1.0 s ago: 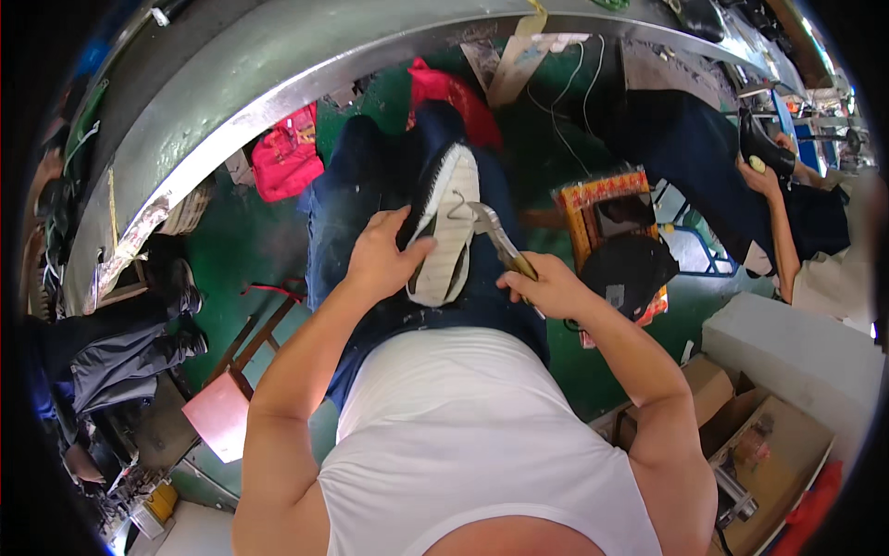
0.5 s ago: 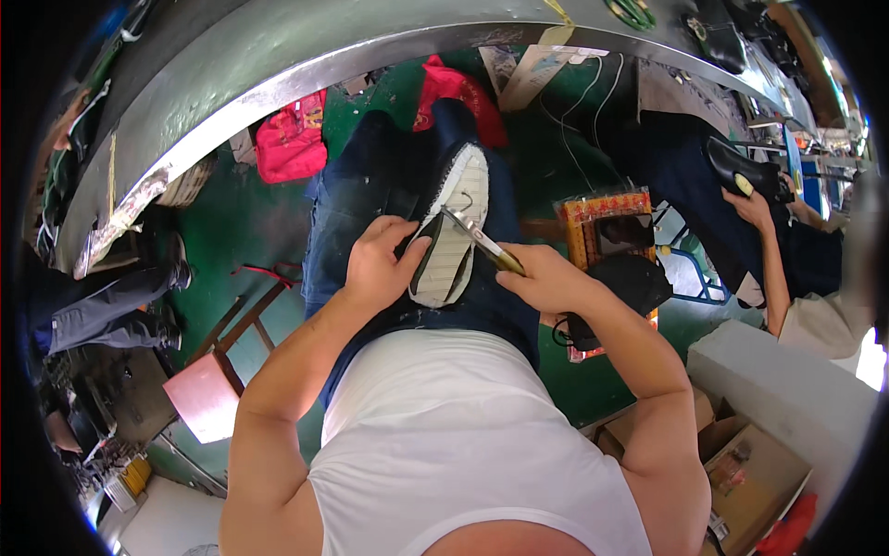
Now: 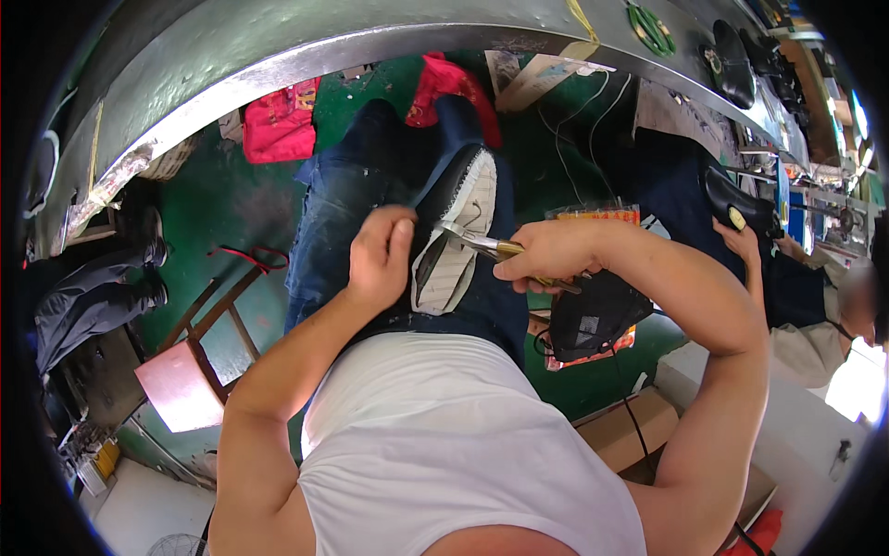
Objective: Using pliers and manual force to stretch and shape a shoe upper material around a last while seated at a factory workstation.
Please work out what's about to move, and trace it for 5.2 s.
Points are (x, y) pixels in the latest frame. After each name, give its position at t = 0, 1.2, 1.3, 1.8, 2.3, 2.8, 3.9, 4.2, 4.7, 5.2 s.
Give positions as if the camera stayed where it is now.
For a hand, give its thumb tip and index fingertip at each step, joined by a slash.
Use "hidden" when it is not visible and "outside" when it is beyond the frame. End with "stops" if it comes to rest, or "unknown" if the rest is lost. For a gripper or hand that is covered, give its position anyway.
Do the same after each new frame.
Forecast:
black shoe on a last with white insole: (454, 229) (440, 220) (438, 220) (450, 223) (444, 220) (441, 222) (445, 196) (447, 211) (424, 227) (424, 224)
metal lasting pliers: (489, 246) (481, 227) (472, 227) (487, 187) (465, 200) (470, 220) (518, 236) (517, 237) (458, 241) (452, 237)
left hand: (409, 224)/(411, 217) (430, 238)/(395, 179) (429, 236)/(401, 179) (438, 228)/(448, 188) (438, 226)/(394, 175) (426, 268)/(402, 205) (384, 138)/(427, 129) (437, 279)/(410, 209) (435, 262)/(412, 227) (432, 271)/(397, 219)
right hand: (505, 278)/(525, 276) (497, 255)/(491, 227) (476, 256)/(485, 264) (492, 217)/(489, 232) (472, 217)/(486, 232) (478, 243)/(492, 248) (524, 245)/(501, 263) (518, 240)/(500, 254) (488, 262)/(485, 220) (477, 265)/(477, 250)

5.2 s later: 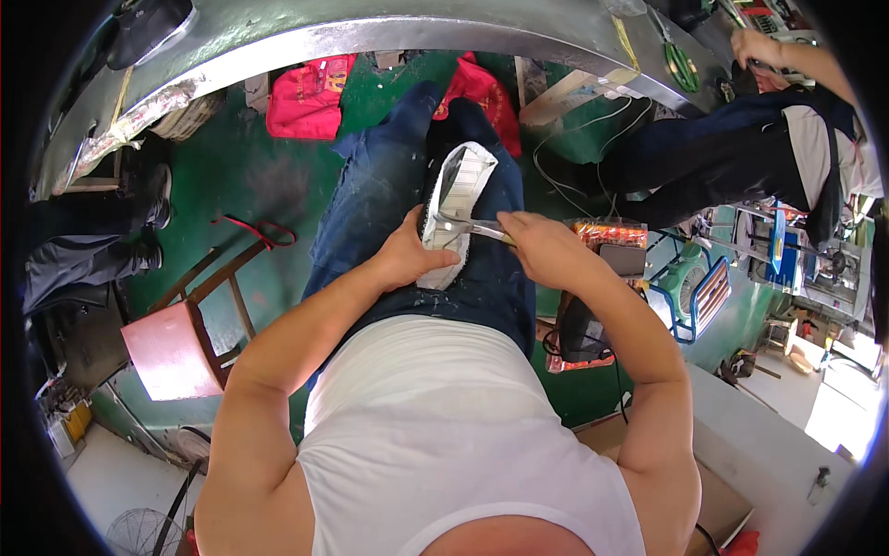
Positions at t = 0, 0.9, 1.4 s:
metal lasting pliers: (481, 228) (489, 239) (515, 222)
right hand: (502, 257)/(503, 243) (514, 263)/(504, 230) (546, 253)/(542, 234)

